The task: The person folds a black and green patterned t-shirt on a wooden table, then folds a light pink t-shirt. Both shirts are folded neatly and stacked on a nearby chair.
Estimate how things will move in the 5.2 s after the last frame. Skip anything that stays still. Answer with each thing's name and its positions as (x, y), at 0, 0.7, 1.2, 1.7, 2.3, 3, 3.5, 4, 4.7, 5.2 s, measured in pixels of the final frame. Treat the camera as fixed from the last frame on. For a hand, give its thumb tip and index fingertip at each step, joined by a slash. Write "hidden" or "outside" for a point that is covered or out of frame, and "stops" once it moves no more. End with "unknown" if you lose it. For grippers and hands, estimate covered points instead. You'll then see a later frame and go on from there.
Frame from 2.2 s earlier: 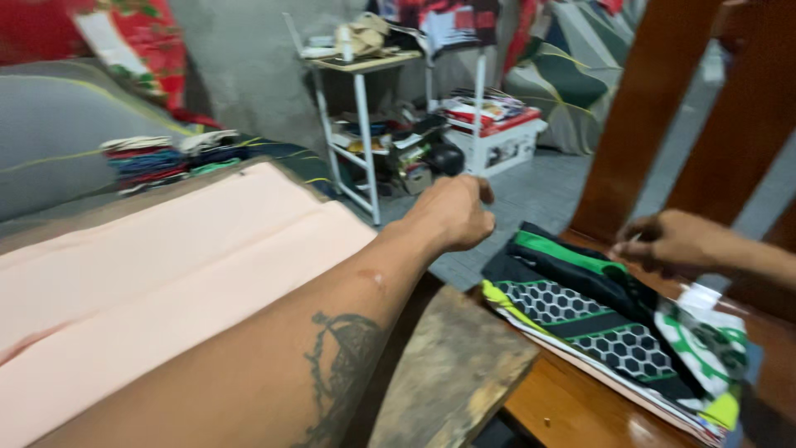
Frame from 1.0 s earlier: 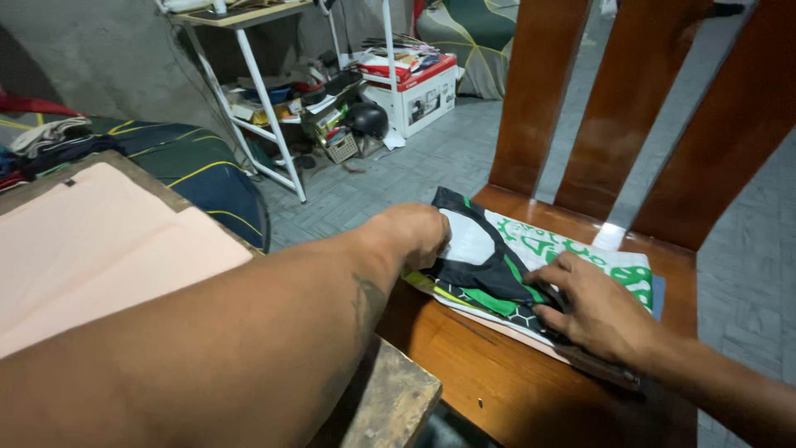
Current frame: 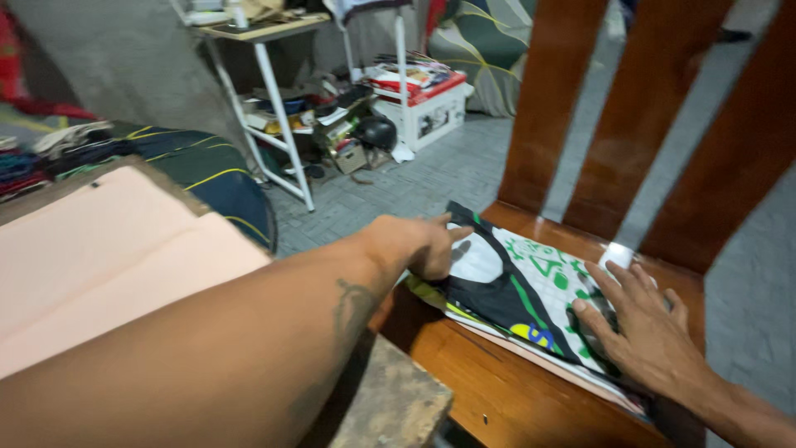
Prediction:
light pink t-shirt: (99, 268) (99, 268) outside outside outside outside outside outside outside outside
left hand: (446, 267)/(466, 230) outside outside outside unknown
right hand: (575, 306)/(587, 264) (29, 250)/(47, 229) (36, 190)/(41, 185) (78, 192)/(82, 175) (49, 179)/(76, 174) (156, 253)/(176, 242) (187, 266)/(200, 247) outside outside outside

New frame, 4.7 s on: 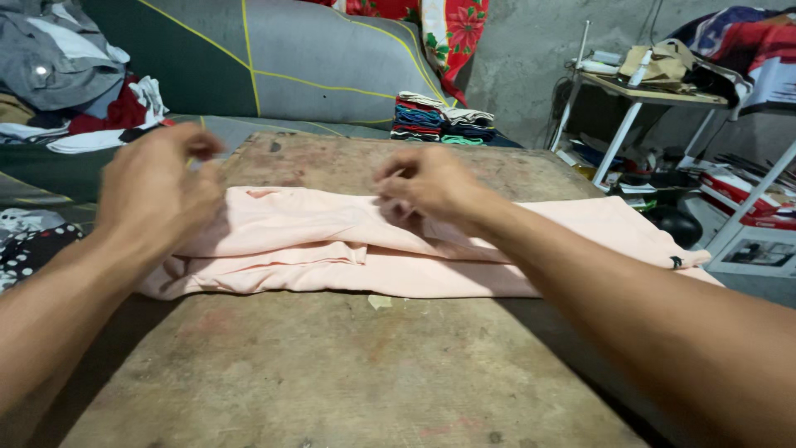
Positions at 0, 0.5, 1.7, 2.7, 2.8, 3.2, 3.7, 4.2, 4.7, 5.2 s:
light pink t-shirt: (392, 246) (392, 246) (395, 243) (393, 234) (393, 234) (393, 234) (393, 234) (428, 241) (451, 245) (400, 240)
left hand: (221, 169)/(224, 148) (293, 221)/(292, 198) (339, 194)/(330, 194) (483, 260)/(441, 215) (476, 259)/(430, 215) (458, 263)/(432, 215) (444, 236)/(438, 217) (549, 243)/(531, 218) (536, 190)/(510, 175) (414, 166)/(448, 166)
right hand: (387, 189)/(383, 190) (447, 239)/(439, 213) (612, 205)/(619, 206) (563, 243)/(559, 214) (571, 240)/(569, 213) (570, 247)/(571, 220) (599, 223)/(608, 211) (635, 238)/(643, 251) (652, 173)/(629, 188) (469, 75)/(465, 87)

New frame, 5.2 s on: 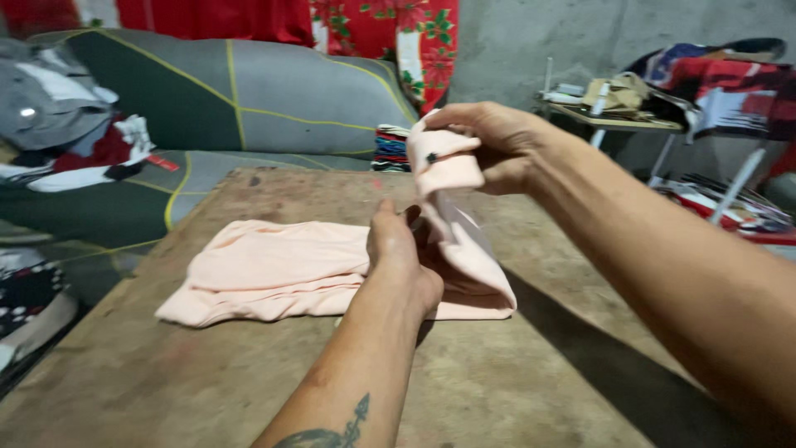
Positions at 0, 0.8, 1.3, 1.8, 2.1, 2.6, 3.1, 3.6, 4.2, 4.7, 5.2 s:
light pink t-shirt: (354, 271) (300, 277) (300, 277) (300, 277) (300, 277) (314, 282) (339, 208) (353, 290) (353, 290) (353, 290) (339, 280)
left hand: (385, 200)/(418, 199) (148, 234)/(147, 234) (316, 235)/(325, 232) (285, 255)/(242, 230) (218, 244)/(211, 227) (190, 315)/(214, 281) (209, 166)/(215, 162) (305, 220)/(309, 203) (352, 256)/(313, 238) (271, 252)/(272, 251) (260, 267)/(235, 284)
right hand: (429, 120)/(427, 130) (256, 191)/(258, 203) (393, 239)/(384, 240) (381, 250)/(389, 230) (386, 237)/(394, 224) (450, 317)/(436, 295) (488, 166)/(476, 175) (441, 230)/(437, 225) (402, 278)/(405, 248) (410, 267)/(415, 246) (439, 254)/(456, 272)

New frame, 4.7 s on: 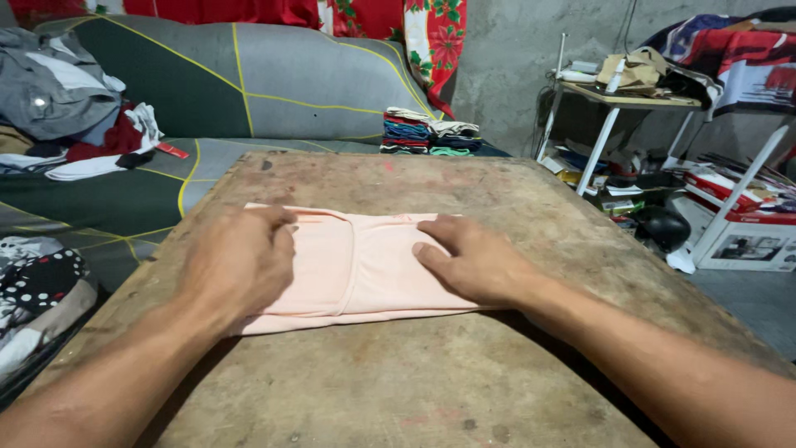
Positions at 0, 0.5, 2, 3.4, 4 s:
light pink t-shirt: (361, 268) (351, 262) outside outside outside
left hand: (281, 234)/(282, 234) (269, 250)/(246, 268) outside/(783, 261) outside outside/(794, 244)
right hand: (422, 247)/(426, 226) (450, 233)/(468, 252) outside outside outside

